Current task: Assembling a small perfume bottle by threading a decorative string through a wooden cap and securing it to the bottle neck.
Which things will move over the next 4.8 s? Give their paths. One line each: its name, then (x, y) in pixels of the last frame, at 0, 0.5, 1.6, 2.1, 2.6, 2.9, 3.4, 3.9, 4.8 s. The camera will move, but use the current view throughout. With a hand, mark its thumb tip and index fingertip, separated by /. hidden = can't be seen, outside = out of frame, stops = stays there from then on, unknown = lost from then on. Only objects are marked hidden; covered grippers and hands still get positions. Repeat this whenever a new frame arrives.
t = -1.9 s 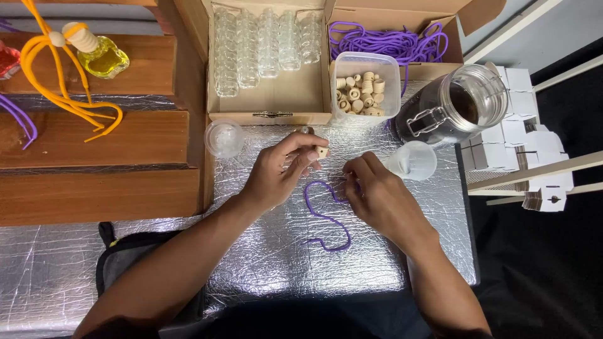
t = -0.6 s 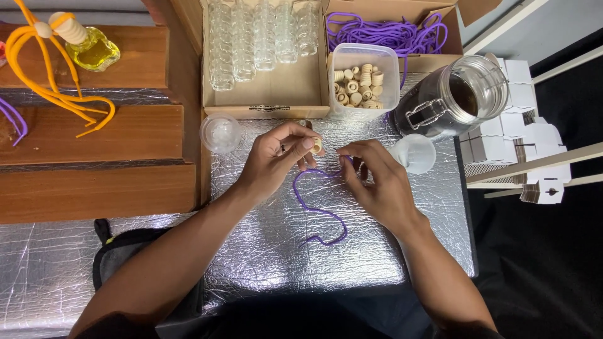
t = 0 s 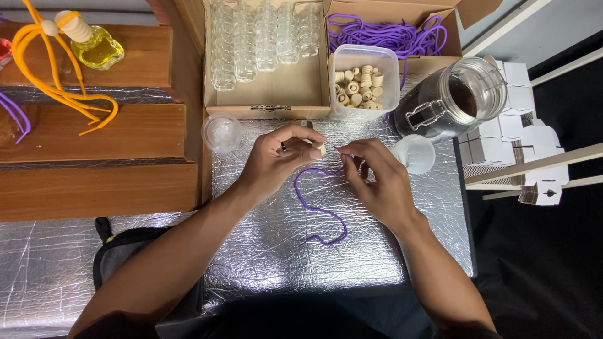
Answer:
wooden bottle cap: (320, 149) (323, 146) (325, 152) (326, 160) (328, 161) (328, 161) (326, 163) (325, 152) (325, 154)
purple string: (309, 207) (309, 206) (305, 206) (302, 211) (302, 212) (301, 212) (300, 216) (298, 213) (300, 211)
left hand: (320, 153)/(323, 138) (320, 153)/(328, 134) (324, 161)/(324, 140) (327, 166)/(328, 154) (327, 167)/(331, 155) (327, 168)/(329, 157) (328, 170)/(328, 160) (323, 159)/(324, 148) (317, 152)/(318, 149)
right hand: (344, 155)/(338, 151) (343, 156)/(337, 150) (339, 159)/(337, 149) (333, 162)/(331, 151) stops

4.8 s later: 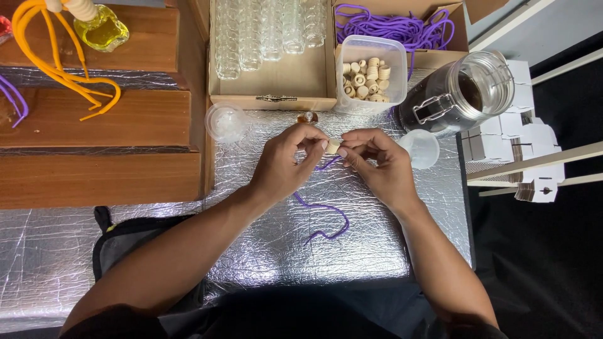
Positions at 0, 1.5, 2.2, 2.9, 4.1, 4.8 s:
wooden bottle cap: (332, 147) (343, 146) (346, 145) (341, 146) (351, 141) (358, 137)
purple string: (305, 203) (311, 198) (311, 197) (310, 197) (328, 195) (344, 196)
left hand: (323, 145)/(325, 141) (328, 149)/(334, 142) (328, 151)/(338, 138) (328, 155)/(332, 132) (328, 162)/(340, 138) (326, 181)/(346, 133)
right hand: (340, 152)/(343, 136) (342, 152)/(342, 134) (346, 150)/(344, 136) (342, 151)/(342, 134) (350, 144)/(349, 130) (359, 139)/(359, 127)

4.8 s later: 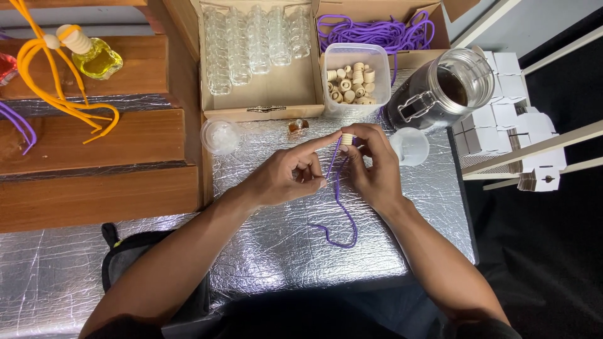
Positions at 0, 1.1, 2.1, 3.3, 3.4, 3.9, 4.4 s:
wooden bottle cap: (347, 139) (349, 138) (336, 148) (344, 144) (345, 145) (346, 144) (335, 152)
purple string: (337, 197) (349, 186) (345, 190) (333, 157) (333, 157) (335, 156) (320, 157)
left hand: (320, 184)/(335, 137) (321, 205)/(339, 138) (324, 163)/(329, 148) (324, 176)/(334, 147) (324, 178)/(334, 147) (323, 187)/(335, 147) (315, 155)/(323, 135)
right hand: (348, 142)/(346, 129) (349, 140)/(347, 130) (337, 151)/(334, 138) (345, 147)/(342, 133) (346, 146)/(343, 133) (347, 146)/(344, 132) (333, 154)/(332, 139)

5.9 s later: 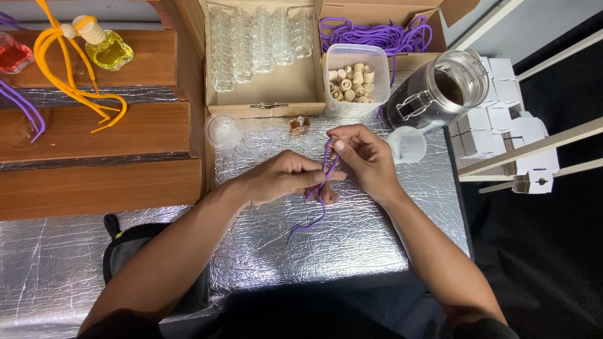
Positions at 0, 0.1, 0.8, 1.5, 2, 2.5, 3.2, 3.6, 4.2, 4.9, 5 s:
wooden bottle cap: (334, 144) (332, 143) (333, 137) (332, 139) (325, 149) stops
left hand: (325, 179)/(339, 187) (325, 190)/(338, 196) (338, 227)/(338, 234) (302, 255)/(276, 275) (297, 141)/(308, 142) (312, 150)/(313, 137) (313, 156)/(318, 147) stops
right hand: (336, 145)/(330, 131) (335, 143)/(330, 132) (335, 132)/(332, 132) (337, 132)/(332, 131) (329, 146)/(323, 138) stops

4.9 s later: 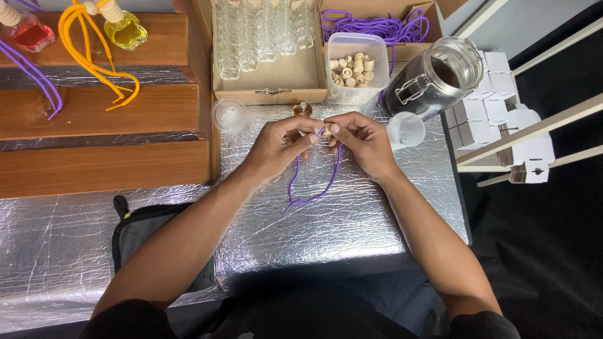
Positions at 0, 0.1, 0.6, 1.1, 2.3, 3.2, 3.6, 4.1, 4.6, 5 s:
wooden bottle cap: (327, 130) (327, 131) (329, 139) (330, 143) (331, 126) (332, 127) (332, 124) (326, 133) stops
left hand: (314, 140)/(323, 126) (314, 138)/(322, 126) (320, 130)/(324, 132) (326, 140)/(344, 143) (335, 196)/(337, 197) (330, 225)/(329, 221) (325, 202)/(296, 228) (315, 129)/(315, 117) (314, 135)/(317, 128) (314, 135)/(321, 127)
right hand: (332, 128)/(328, 120) (333, 128)/(328, 119) (331, 137)/(327, 126) (335, 143)/(325, 135) (336, 123)/(334, 116) (335, 121)/(331, 116) (336, 121)/(332, 115) (329, 130)/(324, 121) stops

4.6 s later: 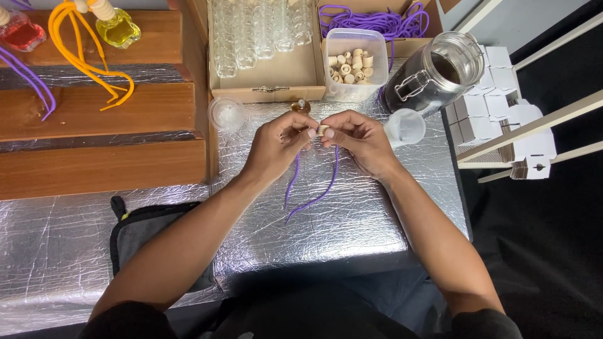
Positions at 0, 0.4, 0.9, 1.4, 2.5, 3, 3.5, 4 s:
left hand: (312, 133)/(316, 127) (313, 134)/(319, 125) (311, 136)/(319, 124) (307, 138)/(317, 125) (303, 141)/(317, 126) (310, 125)/(315, 121) (321, 134)/(339, 132) (330, 163)/(341, 160)
right hand: (325, 134)/(323, 121) (328, 131)/(324, 119) (328, 130)/(325, 119) (328, 130)/(325, 119) (328, 130)/(326, 118) (327, 137)/(325, 122) (330, 144)/(329, 131) (335, 132)/(333, 120)

